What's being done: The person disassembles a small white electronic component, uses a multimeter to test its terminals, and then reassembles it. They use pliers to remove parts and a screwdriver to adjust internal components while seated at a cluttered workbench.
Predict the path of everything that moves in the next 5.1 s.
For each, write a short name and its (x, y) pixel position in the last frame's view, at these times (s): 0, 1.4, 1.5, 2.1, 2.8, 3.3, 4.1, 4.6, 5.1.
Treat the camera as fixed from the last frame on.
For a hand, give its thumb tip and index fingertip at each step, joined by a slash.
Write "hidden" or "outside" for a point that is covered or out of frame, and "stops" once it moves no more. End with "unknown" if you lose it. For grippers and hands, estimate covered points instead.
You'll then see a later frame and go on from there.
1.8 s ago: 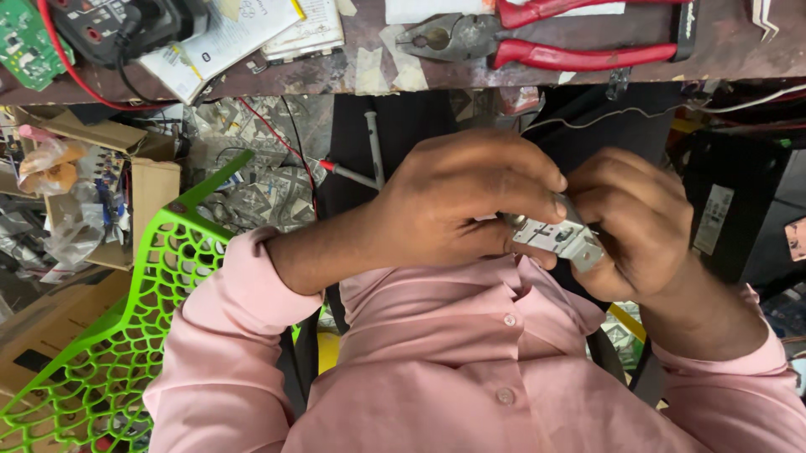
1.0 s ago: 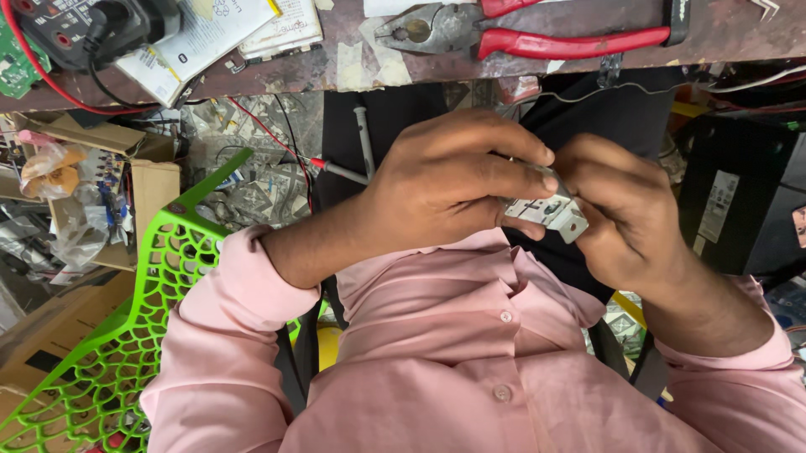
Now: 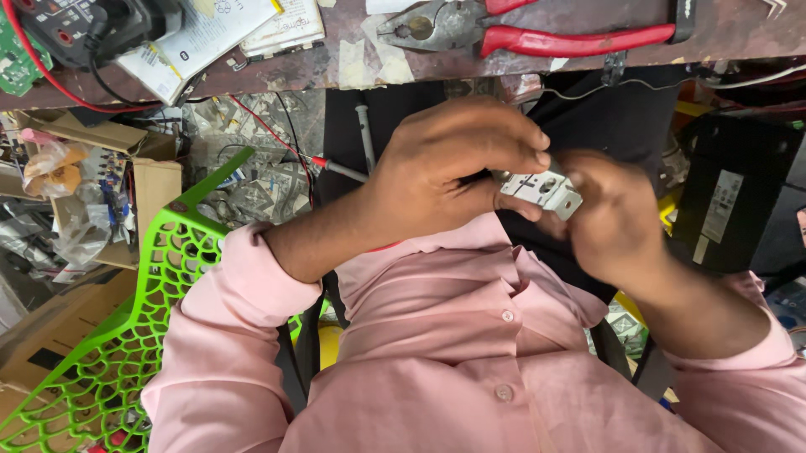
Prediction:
white and metal thermostat switch: (542, 191) (539, 202) (541, 213) (552, 227) (549, 212) (546, 205) (541, 205) (536, 198) (535, 195)
left hand: (534, 206)/(535, 164) (531, 207)/(538, 173) (530, 210)/(536, 182) (535, 224)/(547, 195) (540, 243)/(528, 188) (542, 225)/(525, 181) (536, 209)/(530, 177) (533, 198)/(532, 167) (531, 199)/(528, 164)
right hand: (569, 192)/(554, 184) (564, 202)/(567, 173) (576, 199)/(551, 188) (576, 233)/(569, 225) (546, 200)/(580, 181) (555, 199)/(580, 175) (581, 198)/(552, 185) (553, 192)/(547, 190) (550, 194)/(538, 189)

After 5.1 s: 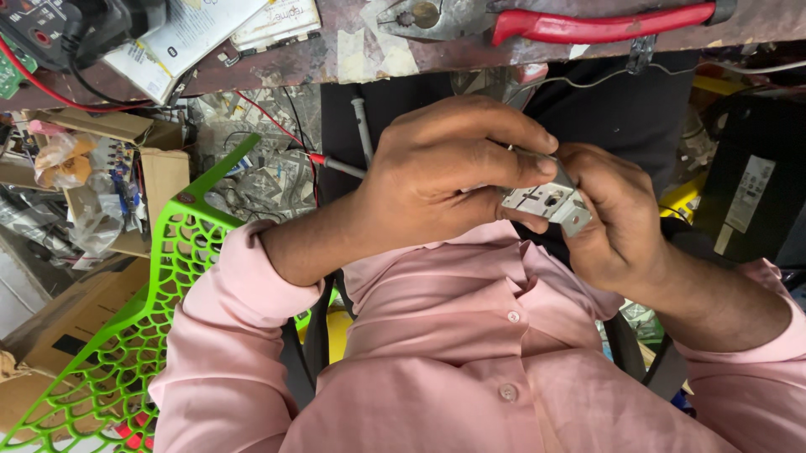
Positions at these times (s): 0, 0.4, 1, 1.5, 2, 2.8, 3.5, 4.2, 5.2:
white and metal thermostat switch: (548, 200) (546, 202) (526, 146) (524, 135) (525, 137) (518, 208) (522, 228) (528, 215) (532, 185)
left hand: (544, 207)/(541, 170) (545, 209)/(534, 173) (525, 176)/(522, 113) (516, 161)/(514, 102) (517, 156)/(521, 101) (504, 227)/(525, 170) (505, 248)/(527, 192) (517, 233)/(531, 179) (514, 201)/(531, 141)
right hand: (565, 198)/(552, 190) (563, 201)/(550, 186) (573, 207)/(575, 202) (521, 199)/(604, 164) (521, 178)/(575, 147) (551, 225)/(564, 210) (557, 236)/(564, 230) (561, 230)/(577, 221) (573, 188)/(582, 185)

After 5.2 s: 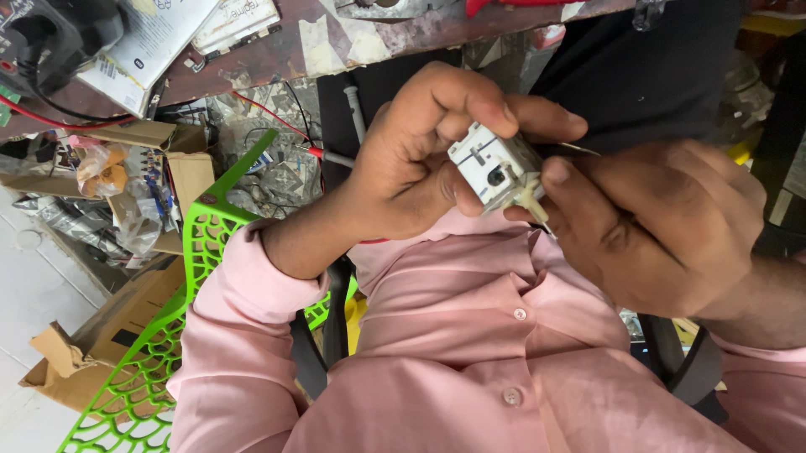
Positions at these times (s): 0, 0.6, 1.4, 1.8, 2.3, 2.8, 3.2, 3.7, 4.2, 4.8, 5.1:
white and metal thermostat switch: (496, 170) (479, 95) (425, 111) (433, 91) (399, 60) (437, 137) (453, 407) outside outside outside outside
left hand: (471, 190)/(488, 123) (456, 119)/(462, 55) (404, 158)/(372, 59) (403, 158)/(363, 47) (326, 93)/(344, 12) (440, 231)/(391, 120) outside outside outside outside outside
right hand: (546, 170)/(553, 166) (512, 156)/(533, 85) (548, 70)/(534, 44) (530, 92)/(517, 75) (525, 108)/(526, 97) (524, 148)/(535, 166) (523, 340)/(515, 361) outside (532, 417)/(530, 437) (521, 424)/(516, 443) (505, 414)/(507, 426)

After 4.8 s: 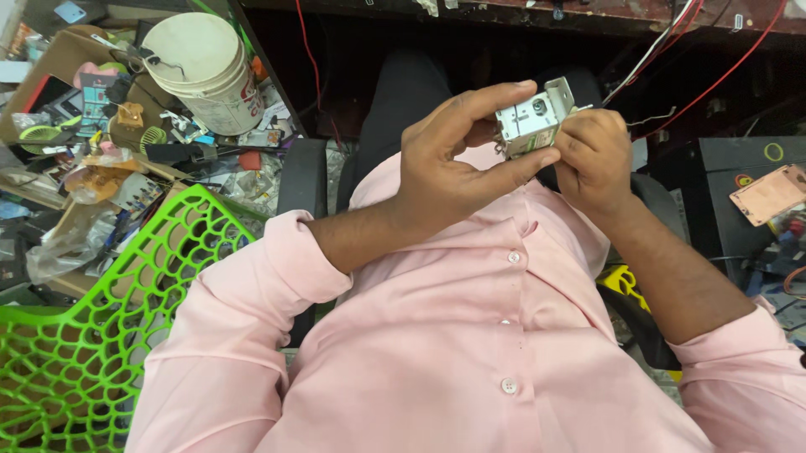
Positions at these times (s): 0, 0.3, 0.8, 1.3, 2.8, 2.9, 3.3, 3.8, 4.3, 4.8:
white and metal thermostat switch: (533, 121) (534, 126) (539, 141) (531, 93) outside outside outside outside outside outside
red-handled pliers: hidden hidden hidden hidden hidden hidden (647, 76) (626, 89) (631, 119) (605, 92)
left hand: (547, 160)/(526, 88) (543, 163)/(524, 94) (547, 175)/(531, 113) (544, 167)/(501, 45) outside outside outside outside outside outside
right hand: (543, 141)/(543, 134) (528, 145)/(532, 144) (526, 151)/(519, 144) (549, 136)/(547, 138) unknown

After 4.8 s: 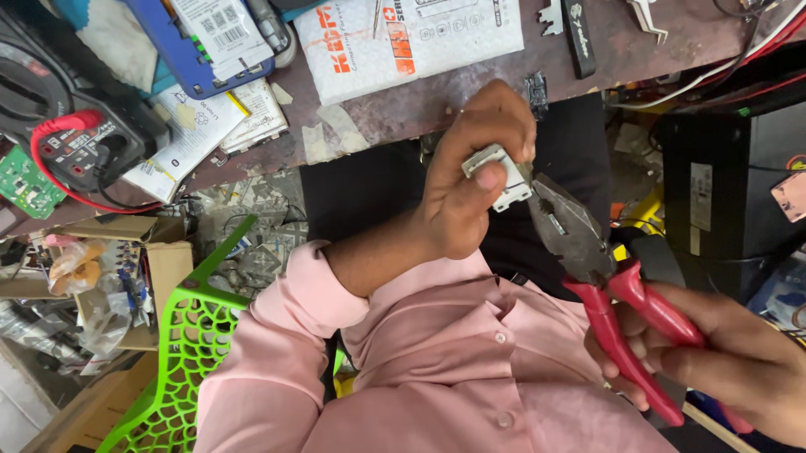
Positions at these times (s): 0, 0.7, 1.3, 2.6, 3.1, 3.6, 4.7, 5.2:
white and metal thermostat switch: (500, 177) (490, 154) (487, 144) (480, 135) (483, 157) (502, 164) (507, 126) (509, 135)
red-handled pliers: (604, 279) (594, 284) (582, 278) (559, 266) (551, 283) (554, 279) (547, 266) (547, 266)
left hand: (499, 175)/(523, 153) (472, 143)/(506, 126) (465, 132)/(496, 115) (460, 134)/(489, 108) (467, 156)/(491, 127) (496, 158)/(514, 134) (492, 118)/(514, 109) (498, 127)/(518, 117)
right hand: (671, 374)/(613, 328) (693, 382)/(600, 319) (678, 375)/(591, 325) (664, 358)/(532, 297) (614, 361)/(527, 309) (626, 373)/(525, 298) (622, 355)/(516, 271) (614, 356)/(515, 270)

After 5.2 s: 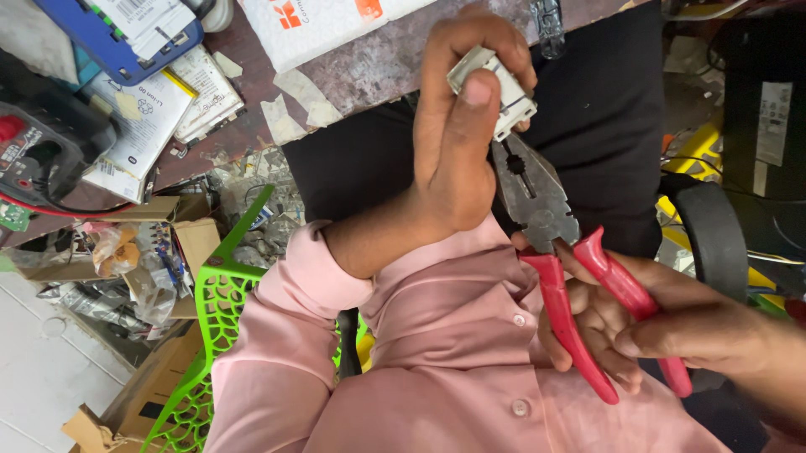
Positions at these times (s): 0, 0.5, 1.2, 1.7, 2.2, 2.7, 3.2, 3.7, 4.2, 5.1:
white and metal thermostat switch: (496, 93) (492, 107) (407, 106) (371, 102) (365, 100) (380, 108) (391, 130) (342, 115) (245, 89) (218, 167)
red-handled pliers: (560, 247) (560, 250) outside outside stops
left hand: (477, 85)/(510, 64) (470, 94)/(510, 76) (358, 76)/(438, 88) (299, 85)/(397, 94) (287, 91)/(384, 81) (307, 97)/(396, 92) (325, 130)/(413, 119) (276, 102)/(373, 91) (112, 19)/(267, 49) (87, 143)/(251, 131)
right hand: (642, 352)/(524, 250) (628, 338)/(545, 280) (561, 50)/outside (474, 141)/(487, 99) (432, 158)/(453, 156) (434, 176)/(458, 168) (440, 196)/(466, 185) (519, 92)/(544, 86) unknown

